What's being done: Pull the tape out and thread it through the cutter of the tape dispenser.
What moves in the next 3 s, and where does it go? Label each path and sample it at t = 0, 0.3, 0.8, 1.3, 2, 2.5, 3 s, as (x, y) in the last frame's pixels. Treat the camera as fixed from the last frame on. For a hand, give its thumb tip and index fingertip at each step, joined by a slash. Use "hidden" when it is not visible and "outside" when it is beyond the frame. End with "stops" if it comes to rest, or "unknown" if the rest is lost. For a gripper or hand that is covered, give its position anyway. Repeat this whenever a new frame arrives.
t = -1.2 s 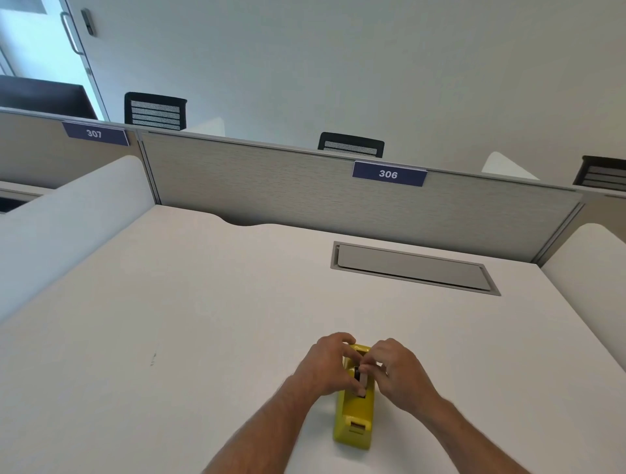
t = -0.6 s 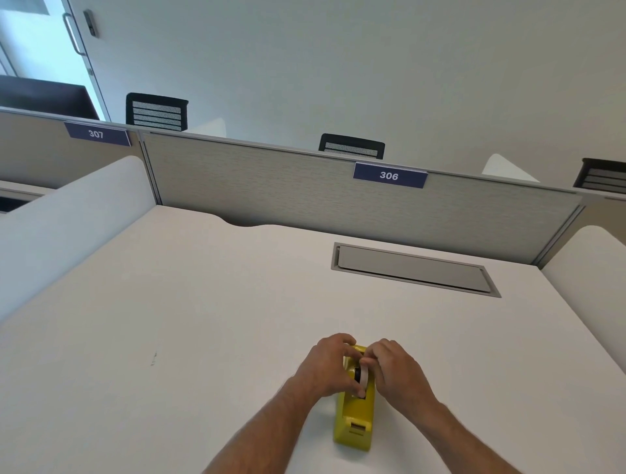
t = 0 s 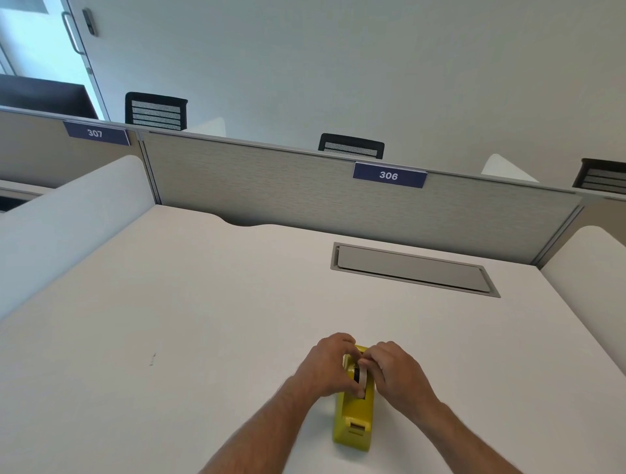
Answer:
left hand: (366, 397)/(362, 359) (353, 402)/(353, 342) stops
right hand: (363, 357)/(365, 362) (362, 362)/(365, 365) (362, 392)/(368, 393) (363, 406)/(369, 409) (362, 422)/(363, 425) (359, 429)/(364, 429) (350, 444)/(360, 430)

